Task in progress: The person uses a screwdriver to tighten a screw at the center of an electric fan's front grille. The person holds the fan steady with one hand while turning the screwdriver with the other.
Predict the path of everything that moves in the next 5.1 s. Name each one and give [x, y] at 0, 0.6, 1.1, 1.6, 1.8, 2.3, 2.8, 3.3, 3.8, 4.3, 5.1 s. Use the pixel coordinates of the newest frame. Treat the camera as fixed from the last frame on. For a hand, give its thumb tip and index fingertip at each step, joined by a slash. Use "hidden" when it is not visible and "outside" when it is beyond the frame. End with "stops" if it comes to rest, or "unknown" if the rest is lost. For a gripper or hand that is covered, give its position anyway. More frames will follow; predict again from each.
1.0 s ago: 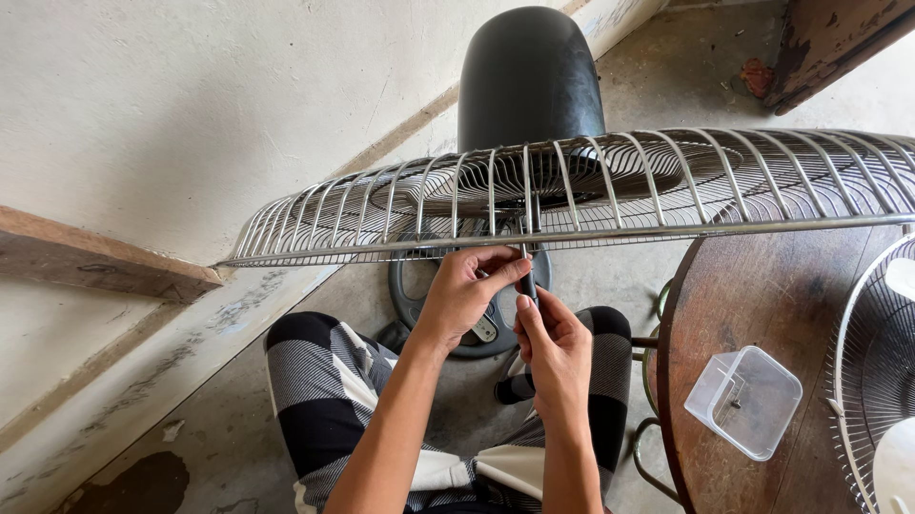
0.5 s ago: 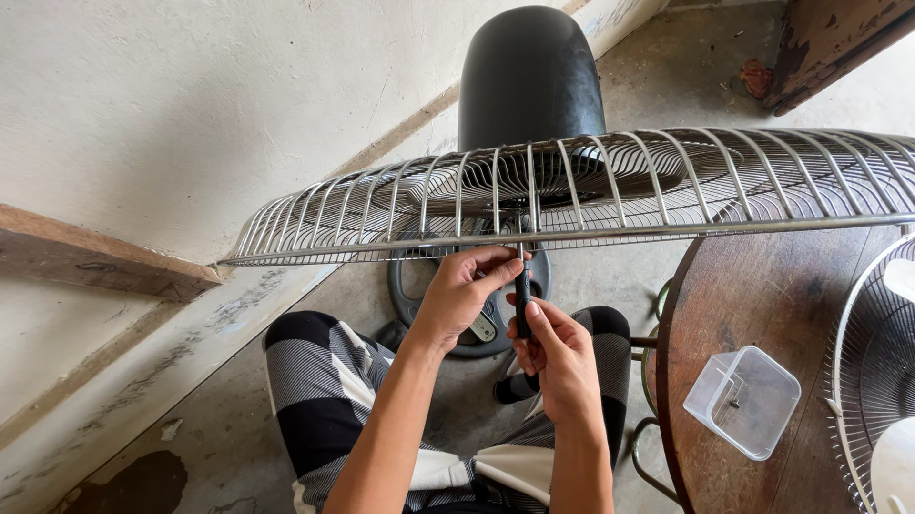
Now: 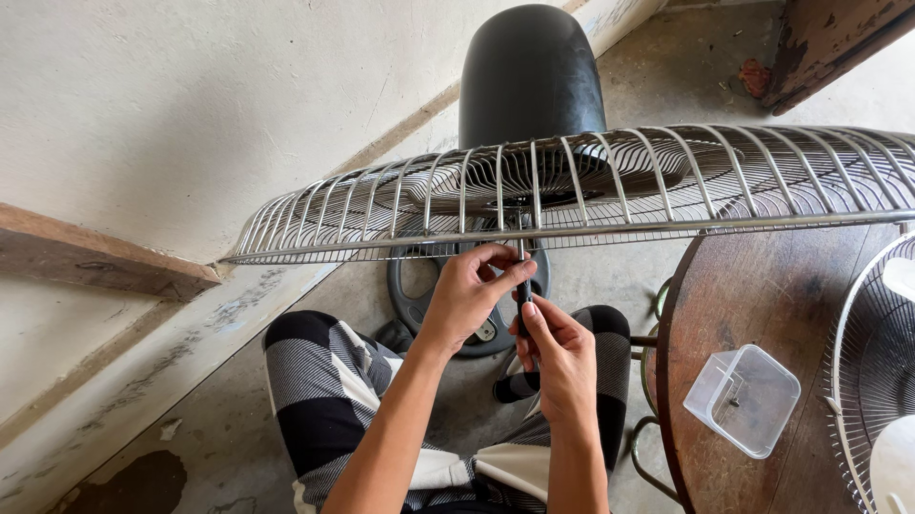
left hand: [530, 270]/[528, 266] [524, 268]/[532, 260] [520, 266]/[530, 258] [525, 270]/[525, 263] [522, 270]/[528, 269] [519, 266]/[530, 267] [529, 270]/[526, 264] [528, 271]/[525, 265] [523, 272]/[532, 267] [516, 273]/[532, 270] [503, 229]/[508, 233]
right hand: [529, 307]/[519, 293] [534, 307]/[516, 300] [530, 317]/[504, 310] [526, 319]/[513, 307] [524, 320]/[514, 305] [543, 314]/[514, 315] [541, 316]/[517, 311] [535, 319]/[519, 307] [537, 320]/[518, 310] [539, 322]/[517, 311] [536, 325]/[512, 316]

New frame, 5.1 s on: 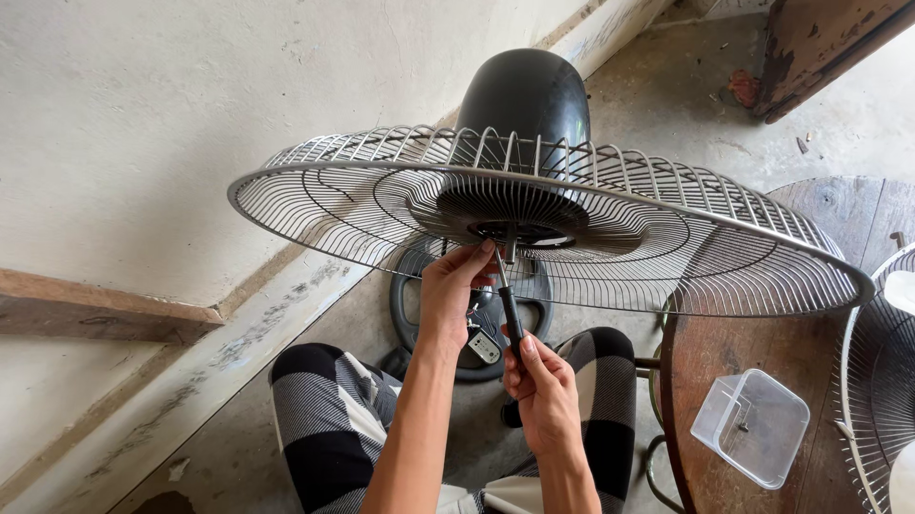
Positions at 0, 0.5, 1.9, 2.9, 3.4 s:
black-handled screwdriver: [510, 311] [512, 315] [524, 294] [528, 299] [528, 301]
right hand: [527, 339]/[505, 330] [527, 339]/[506, 329] [517, 294]/[520, 266] stops

